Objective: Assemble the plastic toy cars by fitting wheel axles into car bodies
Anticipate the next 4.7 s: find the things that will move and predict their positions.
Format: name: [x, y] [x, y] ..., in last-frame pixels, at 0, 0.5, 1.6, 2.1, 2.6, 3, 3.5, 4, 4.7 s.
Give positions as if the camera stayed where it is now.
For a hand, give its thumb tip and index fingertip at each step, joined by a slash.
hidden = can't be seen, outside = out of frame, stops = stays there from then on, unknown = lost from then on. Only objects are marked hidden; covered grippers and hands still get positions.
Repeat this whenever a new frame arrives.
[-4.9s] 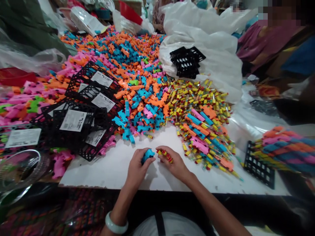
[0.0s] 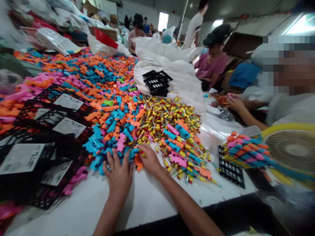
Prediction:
blue toy car: hidden hidden hidden hidden [131, 193] [134, 198] [135, 198] [140, 205] hidden
orange toy car: [138, 163] [138, 163] [138, 163] [138, 163] [138, 163] [138, 163] [138, 163] [138, 163] [141, 178]
bunch of yellow and red axle sticks: [141, 153] [144, 158] hidden hidden [154, 190] [153, 194] [151, 194] [152, 210] [170, 169]
left hand: [130, 162]/[126, 152] [130, 169]/[131, 160] unknown
right hand: [139, 154]/[133, 148] [139, 158]/[137, 155] unknown

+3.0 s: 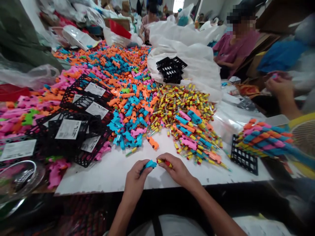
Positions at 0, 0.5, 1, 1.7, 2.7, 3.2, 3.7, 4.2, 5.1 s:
blue toy car: [150, 165] [151, 165] [154, 172] hidden hidden hidden hidden hidden hidden
orange toy car: [153, 143] [153, 143] [153, 143] [155, 152] [154, 162] [156, 167] hidden hidden hidden
blue toy car: hidden hidden hidden hidden hidden hidden hidden [139, 152] [135, 159]
bunch of yellow and red axle sticks: [165, 163] [163, 164] [165, 176] [181, 147] [164, 164] [164, 175] [168, 133] [160, 145] [153, 173]
yellow axle stick with green tip: [132, 151] [132, 151] [132, 151] [132, 151] [132, 151] [132, 151] [139, 153] [146, 154] [128, 181]
left hand: [151, 167]/[152, 163] [152, 167]/[153, 165] [156, 170]/[156, 172] [154, 154]/[154, 152] [155, 165]/[156, 163] [156, 169]/[159, 170] [144, 147]/[144, 139] [142, 157]/[142, 149] [123, 187]/[122, 178]
right hand: [160, 165]/[156, 163] [158, 165]/[155, 163] [158, 176]/[160, 175] [179, 147]/[178, 140] [160, 165]/[157, 163] [160, 172]/[161, 174] [172, 132]/[165, 126] [166, 146]/[155, 143] [152, 172]/[151, 172]

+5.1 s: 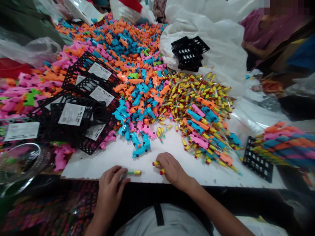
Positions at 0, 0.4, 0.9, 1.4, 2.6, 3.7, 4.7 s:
blue toy car: [140, 151] [140, 151] [147, 157] [152, 161] [184, 134] hidden hidden
blue toy car: [146, 141] [146, 141] [146, 141] [146, 141] [146, 140] [155, 160] [164, 164]
bunch of yellow and red axle sticks: [158, 167] [161, 164] [164, 157] [166, 160] [201, 145] [170, 161] [171, 170]
yellow axle stick with green tip: [133, 173] [150, 170] hidden hidden hidden hidden hidden
left hand: [128, 177]/[126, 169] [148, 172]/[148, 171] [148, 157]/[145, 152] [153, 163]/[154, 158] [152, 145]/[153, 140] [156, 162]/[157, 159] [163, 159]/[163, 161]
right hand: [158, 166]/[156, 166] [154, 164]/[154, 163] [159, 158]/[158, 154] [162, 161]/[159, 158] [198, 143]/[195, 137] [166, 162]/[162, 158] [170, 165]/[167, 165]

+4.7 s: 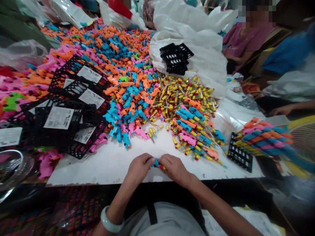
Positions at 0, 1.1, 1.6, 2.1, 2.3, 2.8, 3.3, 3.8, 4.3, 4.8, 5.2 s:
pink toy car: [142, 132] [139, 141] [142, 151] [144, 155] [144, 157] [148, 162] [151, 159] [176, 122] hidden hidden hidden
blue toy car: [127, 140] [127, 140] [127, 140] [127, 140] [127, 140] [127, 140] [127, 140] [133, 147] [145, 154] [145, 156] [148, 161]
bunch of yellow and red axle sticks: [163, 168] [149, 133] [157, 150] [157, 154] [157, 159] [160, 166] [164, 164] [167, 149] [158, 153] [156, 160] [159, 165]
left hand: [154, 158]/[155, 160] [136, 144]/[137, 141] [143, 153]/[144, 151] [145, 155]/[145, 155] [145, 157]/[145, 158] [149, 162]/[147, 165] [147, 155]/[146, 153] [139, 151]/[133, 147] [142, 156]/[145, 154] [142, 157]/[144, 156] [145, 161]/[148, 162]
right hand: [162, 163]/[159, 163] [151, 136]/[147, 132] [152, 152]/[150, 150] [156, 153]/[149, 153] [156, 157]/[149, 157] [153, 166]/[154, 163] [164, 158]/[161, 159] [164, 147]/[163, 141] [152, 154]/[149, 151] [153, 158]/[150, 154] [154, 164]/[155, 161]

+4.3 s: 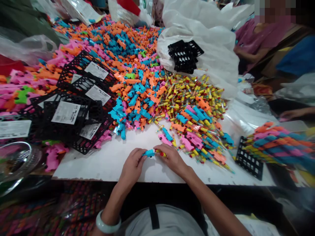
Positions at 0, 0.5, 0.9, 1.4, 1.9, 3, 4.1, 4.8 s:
blue toy car: [149, 153] [149, 156] [153, 161] [155, 159] hidden hidden hidden hidden
pink toy car: hidden hidden hidden hidden hidden [146, 147] [150, 154] [150, 155]
bunch of yellow and red axle sticks: [161, 153] [159, 160] [162, 165] [165, 164] hidden [156, 153] [163, 152] [161, 154]
left hand: [146, 155]/[149, 153] [145, 156]/[148, 155] [149, 160]/[151, 162] [149, 155]/[150, 154] [134, 139]/[133, 137] [148, 146]/[142, 140] [148, 156]/[150, 152] [149, 158]/[151, 159]
right hand: [156, 154]/[153, 150] [156, 158]/[154, 154] [157, 164]/[158, 162] [166, 158]/[164, 158] [171, 143]/[164, 135] [151, 152]/[151, 150] [157, 154]/[155, 151] [157, 155]/[153, 152]

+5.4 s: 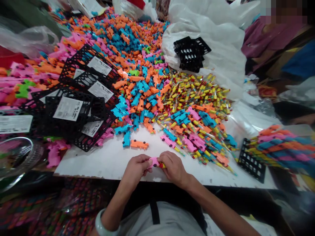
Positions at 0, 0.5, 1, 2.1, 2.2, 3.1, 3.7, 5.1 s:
orange toy car: [140, 145] [146, 148] [143, 153] [152, 157] [152, 157] [185, 119] hidden hidden
bunch of yellow and red axle sticks: [162, 165] [157, 166] [152, 167] [158, 155] [157, 155] hidden hidden hidden
left hand: [154, 161]/[154, 165] [144, 149]/[148, 145] [143, 152]/[144, 150] [152, 157]/[154, 155] [152, 157]/[154, 155] [152, 139]/[153, 131] [145, 143]/[145, 137] [142, 146]/[141, 141]
right hand: [159, 164]/[156, 164] [178, 142]/[175, 132] [150, 164]/[145, 160] [157, 159]/[153, 155] [157, 159]/[153, 155] [182, 134]/[185, 125] [154, 123]/[152, 118] [156, 130]/[149, 124]

